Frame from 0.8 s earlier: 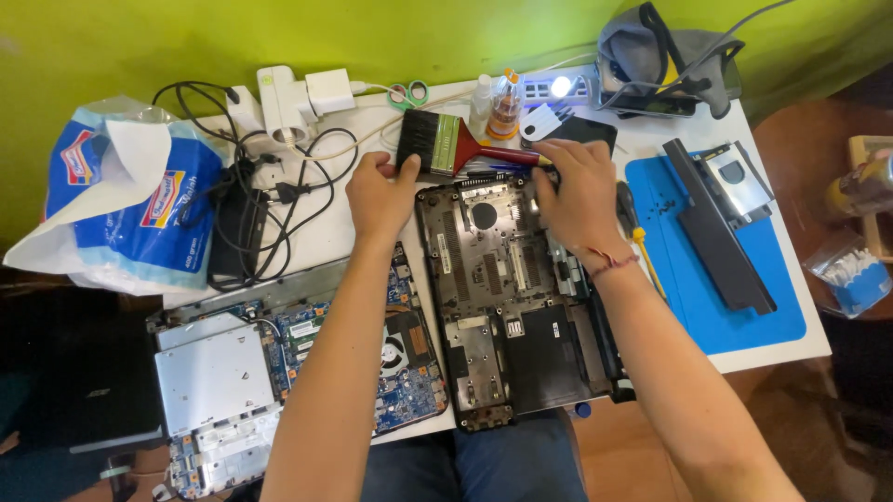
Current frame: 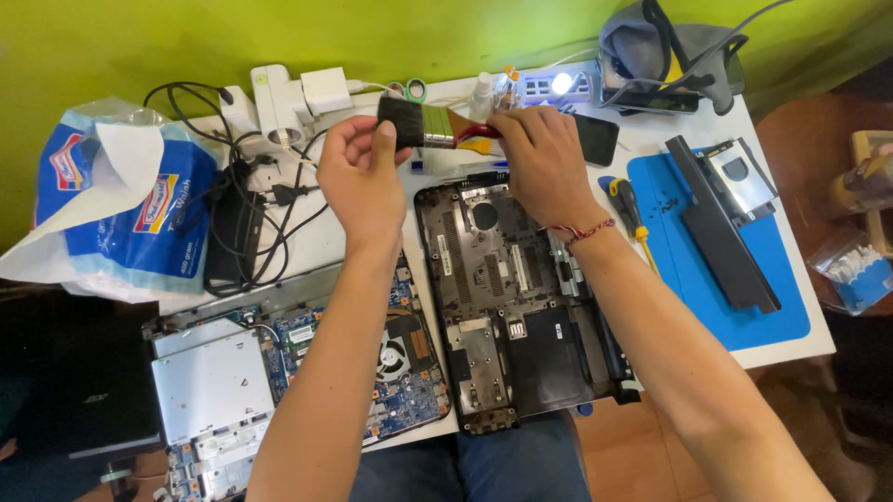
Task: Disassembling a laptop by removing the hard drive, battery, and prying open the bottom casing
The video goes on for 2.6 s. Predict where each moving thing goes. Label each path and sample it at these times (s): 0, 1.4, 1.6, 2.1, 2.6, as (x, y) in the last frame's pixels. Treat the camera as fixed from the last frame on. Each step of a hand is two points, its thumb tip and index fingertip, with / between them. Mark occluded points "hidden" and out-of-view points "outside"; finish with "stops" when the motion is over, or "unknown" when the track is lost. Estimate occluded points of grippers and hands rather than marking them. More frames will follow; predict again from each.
wide paintbrush with red handle and black bristles: (452, 128) (521, 48) (513, 48) (516, 68) (516, 68)
left hand: (384, 128)/(373, 124) (472, 50)/(464, 35) (455, 53)/(437, 58) (402, 122)/(393, 121) (448, 155)/(451, 141)
right hand: (502, 133)/(491, 118) outside/(536, 6) (529, 33)/(512, 27) (479, 114)/(476, 111) (506, 137)/(523, 129)

